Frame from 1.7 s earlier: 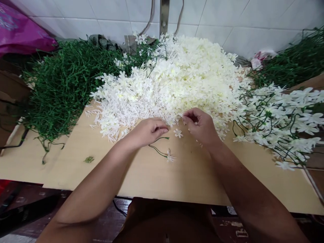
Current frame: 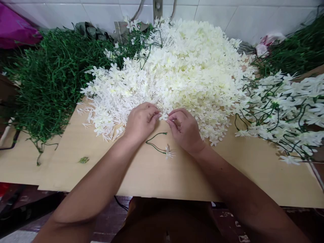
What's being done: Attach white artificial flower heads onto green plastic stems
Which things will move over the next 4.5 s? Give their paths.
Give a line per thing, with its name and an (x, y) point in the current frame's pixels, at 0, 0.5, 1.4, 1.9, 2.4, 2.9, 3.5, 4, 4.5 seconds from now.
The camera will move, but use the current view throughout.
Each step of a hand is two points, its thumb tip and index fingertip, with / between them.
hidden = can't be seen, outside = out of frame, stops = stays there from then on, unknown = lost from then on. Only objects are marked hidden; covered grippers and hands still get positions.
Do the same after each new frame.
green forked stem with white flower: (156, 146) (156, 146) (156, 146) (156, 146) (156, 146) (158, 144) (154, 137) (156, 139) (160, 139)
white flower head: (164, 116) (166, 115) (166, 115) (167, 117) (167, 119) (172, 124) (171, 123) (165, 124) (167, 124)
left hand: (158, 114)/(160, 116) (163, 116)/(163, 116) (165, 117)/(164, 118) (168, 118)/(165, 117) (167, 120)/(163, 121) (159, 129)/(160, 131) (165, 124)/(163, 125) stops
right hand: (169, 119)/(170, 123) (170, 117)/(170, 121) (169, 117)/(170, 122) (168, 118)/(171, 120) (165, 120)/(170, 120) (168, 126)/(175, 126) (168, 124)/(174, 126) stops

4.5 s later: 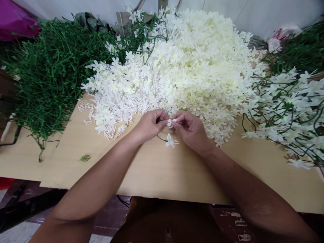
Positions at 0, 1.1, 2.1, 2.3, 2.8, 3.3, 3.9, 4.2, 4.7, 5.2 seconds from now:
left hand: (167, 122)/(167, 123) (170, 121)/(168, 129) (169, 119)/(168, 127) (170, 119)/(169, 127) (172, 119)/(170, 128) (172, 120)/(171, 128) (172, 121)/(169, 129) (175, 117)/(175, 126) (175, 121)/(175, 128) (175, 122)/(175, 128)

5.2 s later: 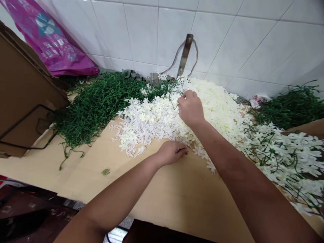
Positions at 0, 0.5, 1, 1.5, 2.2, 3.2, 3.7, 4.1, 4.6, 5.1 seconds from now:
green forked stem: (177, 100) (190, 145) (177, 170) (169, 178) (175, 168) (175, 168) (175, 168) (175, 168) (175, 168) (172, 155)
white flower head: hidden hidden hidden hidden (182, 134) (187, 136) (187, 135) (187, 136) (183, 140) (182, 142)
left hand: (186, 150)/(186, 155) (197, 147)/(191, 147) (178, 166)/(178, 168) (172, 173)/(169, 173) (180, 138)/(180, 133) (189, 136)/(185, 133) (190, 136)/(185, 134) (191, 136)/(185, 134) (182, 143)/(176, 144) (173, 152)/(172, 153)
right hand: (181, 103)/(176, 105) (197, 147)/(193, 149) (181, 144)/(177, 145) (167, 135)/(165, 138) (196, 134)/(195, 131) (190, 136)/(189, 137) (190, 136)/(189, 138) (189, 137)/(189, 140) (183, 140)/(186, 142) (182, 144)/(185, 144)

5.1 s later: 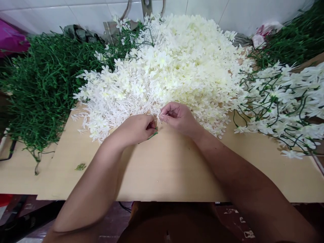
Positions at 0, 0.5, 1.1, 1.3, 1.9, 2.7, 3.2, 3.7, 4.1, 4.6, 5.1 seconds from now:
green forked stem: (152, 134) (149, 129) (153, 123) (153, 124) (155, 127) (155, 125) (156, 124) (158, 124) (156, 115) (151, 142) (153, 141)
white flower head: (159, 116) (161, 116) (161, 116) (161, 117) (160, 120) (162, 116) (160, 115) (160, 118) (161, 113) (168, 141) (169, 140)
left hand: (153, 130)/(152, 131) (158, 122)/(157, 119) (160, 120)/(157, 119) (159, 120)/(157, 119) (155, 121)/(157, 121) (164, 114)/(157, 123) (160, 116)/(154, 124) (160, 117)/(155, 124) (159, 112)/(159, 112) (164, 131)/(163, 132) (160, 114)/(159, 113)
right hand: (159, 118)/(163, 117) (159, 118)/(164, 117) (160, 116)/(166, 116) (160, 117)/(165, 116) (161, 120)/(163, 122) (161, 116)/(163, 115) (158, 120)/(162, 119) (159, 119)/(162, 119) (159, 117)/(168, 116) (166, 122)/(170, 122) (165, 113)/(166, 116)

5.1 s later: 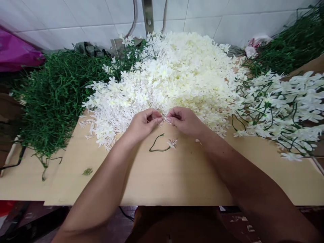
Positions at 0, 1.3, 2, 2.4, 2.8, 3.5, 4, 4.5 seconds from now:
white flower head: hidden hidden (161, 110) (151, 107) (154, 109) (153, 108) (154, 109) (159, 112)
left hand: (163, 120)/(162, 119) (161, 121)/(163, 123) (163, 112)/(160, 109) (149, 107)/(147, 106) (157, 109)/(154, 110) (151, 107)/(148, 110) (150, 108)/(148, 110) (160, 114)/(159, 110)
right hand: (167, 119)/(169, 121) (166, 102)/(162, 105) (160, 109)/(164, 110) (159, 107)/(167, 109) (164, 109)/(165, 107) (159, 112)/(159, 108) (159, 113)/(160, 112) (163, 113)/(166, 113)

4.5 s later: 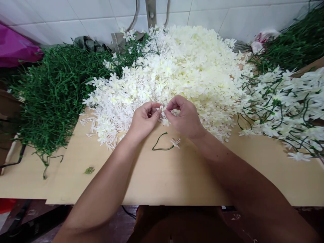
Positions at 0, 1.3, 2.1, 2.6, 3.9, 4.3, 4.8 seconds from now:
green forked stem: (160, 144) (160, 144) (161, 143) (159, 134) (162, 137) stops
white flower head: (176, 142) (176, 142) (172, 144) (165, 138) (170, 140) (170, 136) (173, 136)
white flower head: (163, 110) (165, 109) (174, 123) (173, 125) stops
left hand: (164, 112)/(163, 108) (164, 110)/(161, 109) (164, 131)/(163, 132) (168, 127)/(169, 127) (167, 128)/(162, 134) (170, 125)/(165, 132) (170, 127)/(162, 132)
right hand: (167, 110)/(170, 110) (163, 109)/(172, 107) (171, 125)/(178, 124) (170, 127)/(175, 126) (174, 126)/(176, 128) (168, 125)/(176, 126) (166, 126)/(176, 127)

